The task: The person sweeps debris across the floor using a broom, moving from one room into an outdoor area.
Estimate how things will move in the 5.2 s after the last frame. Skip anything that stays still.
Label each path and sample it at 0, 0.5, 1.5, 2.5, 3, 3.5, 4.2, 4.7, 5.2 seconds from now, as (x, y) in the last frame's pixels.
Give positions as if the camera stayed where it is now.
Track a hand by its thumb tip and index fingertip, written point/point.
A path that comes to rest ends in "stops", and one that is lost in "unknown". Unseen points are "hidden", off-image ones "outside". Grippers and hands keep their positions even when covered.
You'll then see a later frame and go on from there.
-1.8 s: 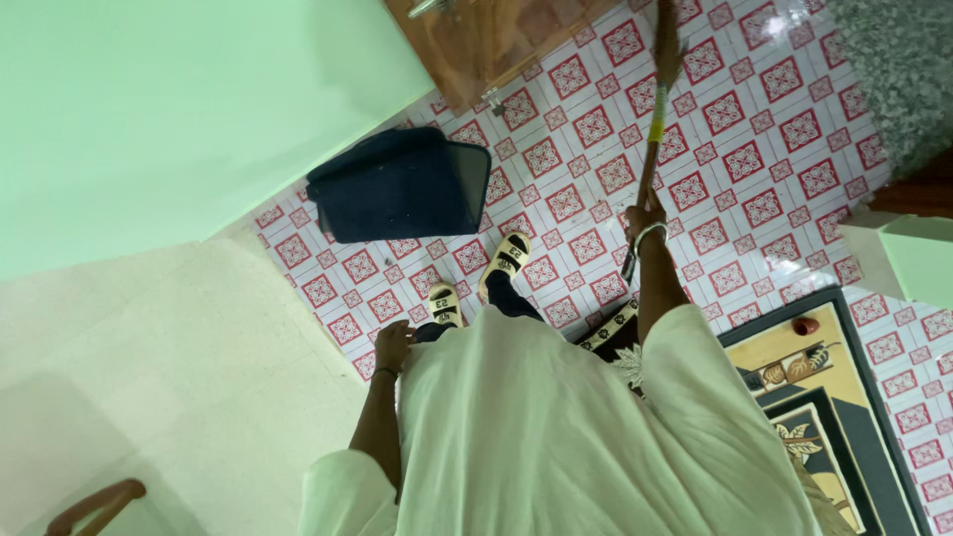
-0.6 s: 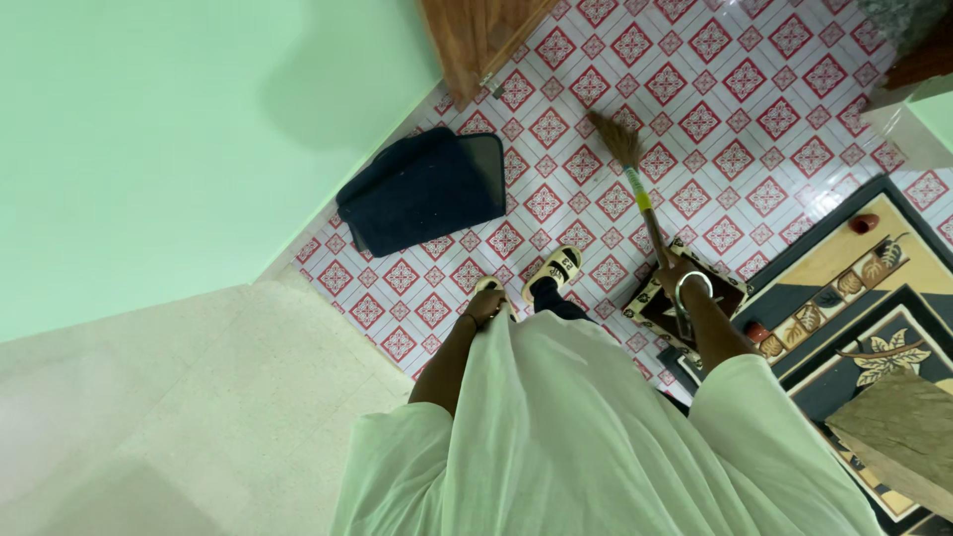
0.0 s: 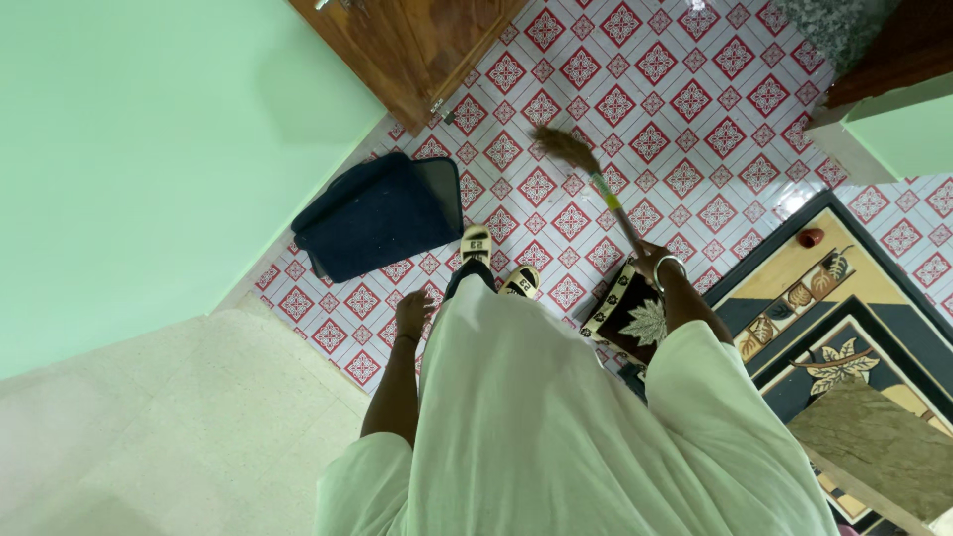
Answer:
grass broom with metal handle: (610, 199) (545, 127) outside outside outside (654, 86) (656, 115) (551, 285) (493, 303)
left hand: (427, 287)/(435, 287) (414, 226)/(411, 230) (505, 52)/(504, 44) outside outside (582, 82)/(566, 92) (574, 178)/(578, 146) (515, 346)/(521, 327) (437, 383)/(443, 365)
right hand: (632, 262)/(635, 235) (578, 204)/(582, 175) (618, 58)/(629, 40) outside outside (596, 63)/(586, 63) (596, 136)/(589, 140) (514, 303)/(509, 309) (440, 337)/(435, 340)

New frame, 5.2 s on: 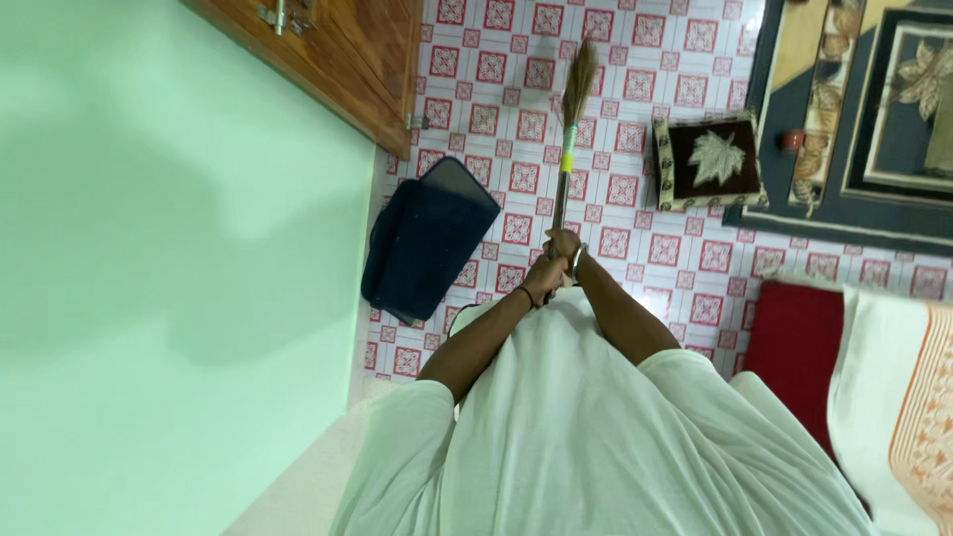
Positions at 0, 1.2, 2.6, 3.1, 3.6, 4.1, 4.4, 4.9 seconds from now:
grass broom with metal handle: (566, 162) (486, 366) outside outside outside outside outside outside
left hand: (568, 264)/(562, 253) (474, 433)/(467, 428) outside outside outside outside outside outside
right hand: (543, 231)/(540, 238) outside outside outside outside outside outside outside

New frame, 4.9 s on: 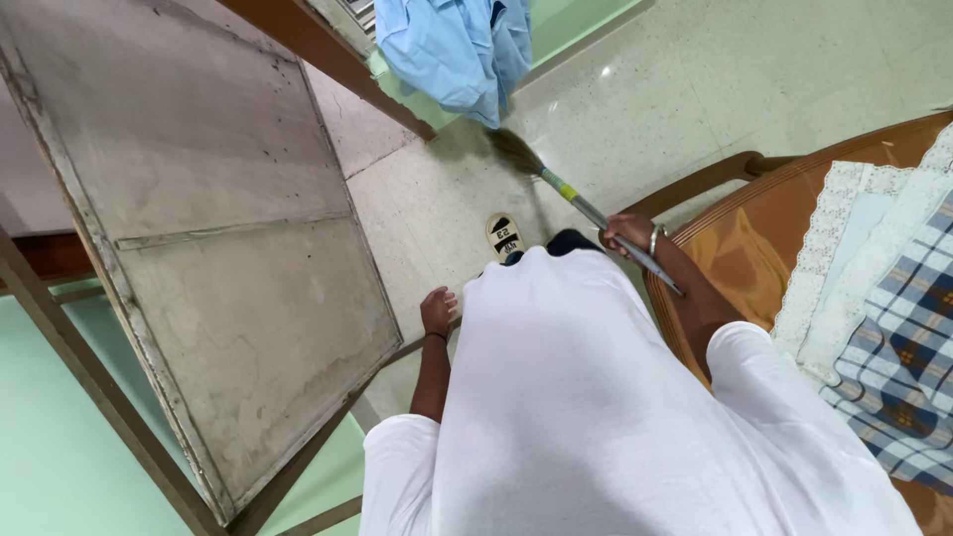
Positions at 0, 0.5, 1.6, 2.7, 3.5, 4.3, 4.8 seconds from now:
grass broom with metal handle: (567, 191) (512, 159) (435, 156) (551, 194) (747, 46) (650, 126) (584, 164)
left hand: (443, 280)/(448, 277) (426, 244)/(433, 242) (591, 266)/(593, 270) outside outside outside (848, 23)/(830, 34)
right hand: (604, 232)/(602, 225) (549, 171)/(552, 175) (479, 144)/(472, 141) (532, 161)/(522, 178) outside/(682, 15) (636, 48)/(619, 80) (556, 112)/(546, 135)

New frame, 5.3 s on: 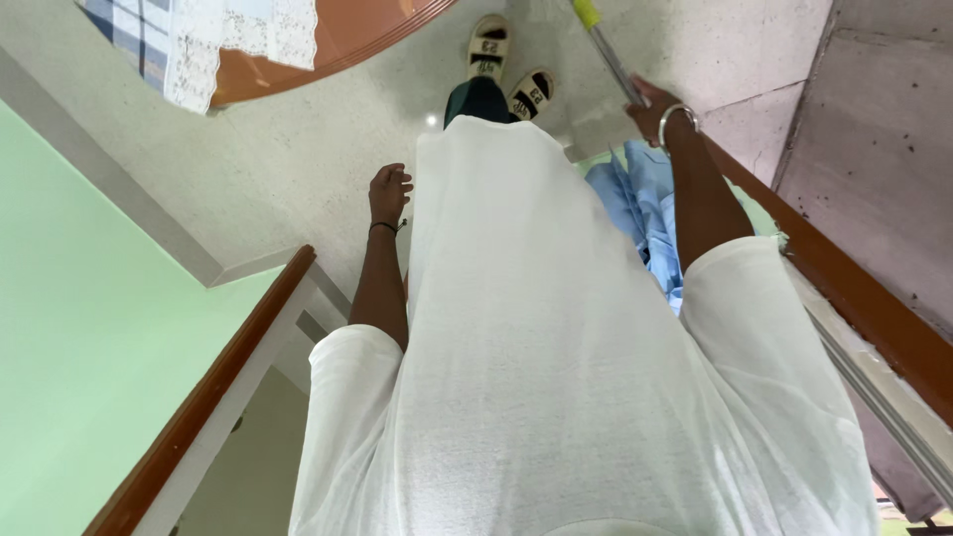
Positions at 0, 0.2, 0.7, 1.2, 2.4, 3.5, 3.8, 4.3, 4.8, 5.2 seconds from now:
grass broom with metal handle: (588, 13) outside outside outside outside outside outside hidden hidden hidden
left hand: (399, 171)/(405, 169) (414, 123)/(420, 122) outside outside outside unknown
right hand: (629, 107)/(636, 78) (663, 63)/(674, 31) (785, 90)/(797, 66) (828, 9)/(817, 15) outside outside outside outside unknown

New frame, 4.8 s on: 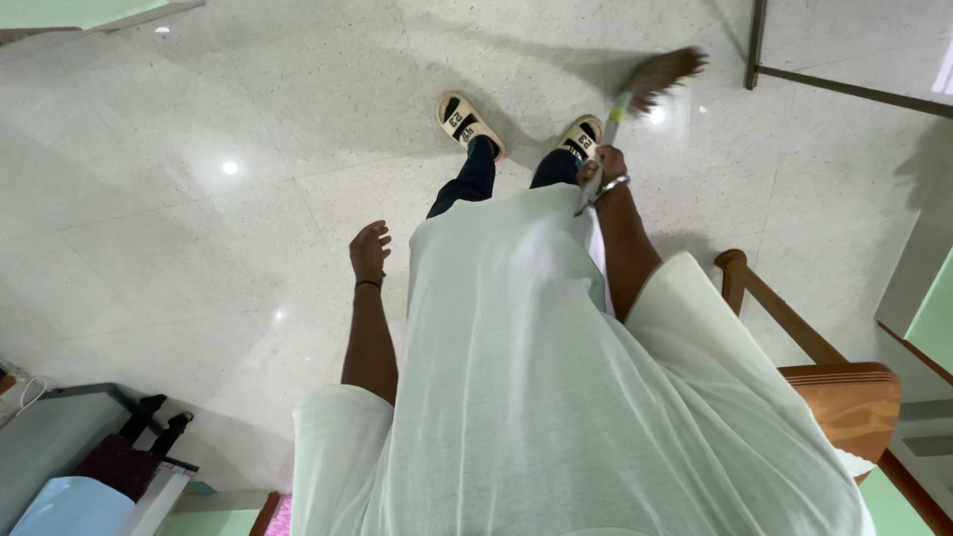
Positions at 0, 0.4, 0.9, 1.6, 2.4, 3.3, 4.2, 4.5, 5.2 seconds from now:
grass broom with metal handle: (616, 113) (497, 40) (502, 26) (780, 15) (650, 115) (514, 129) (540, 70) outside outside
left hand: (373, 225)/(382, 220) (356, 214)/(367, 209) (351, 201)/(362, 198) (421, 186)/(429, 184) (446, 251)/(451, 244) (547, 152)/(552, 146) outside outside outside
right hand: (596, 151)/(595, 155) (493, 10)/(489, 17) (494, 58)/(499, 59) (709, 134)/(727, 125) (649, 166)/(649, 174) (623, 142)/(599, 117) (638, 48)/(612, 33) outside outside

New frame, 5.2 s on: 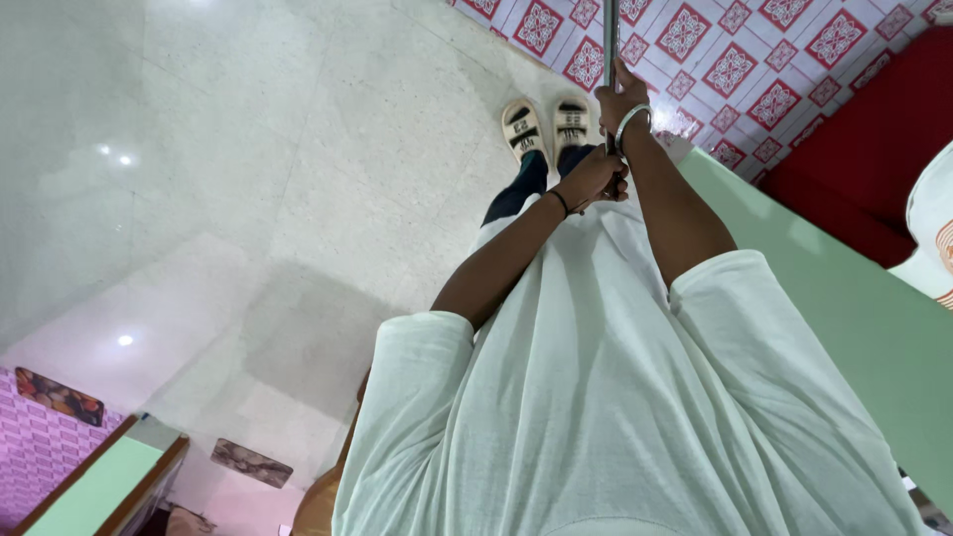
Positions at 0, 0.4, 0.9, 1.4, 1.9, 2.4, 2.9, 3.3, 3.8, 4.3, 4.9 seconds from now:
grass broom with metal handle: (610, 18) outside outside outside outside outside outside outside hidden outside hidden
left hand: (623, 165)/(623, 161) outside outside outside outside outside outside outside unknown
right hand: (600, 89)/(619, 60) outside outside outside outside outside outside outside unknown

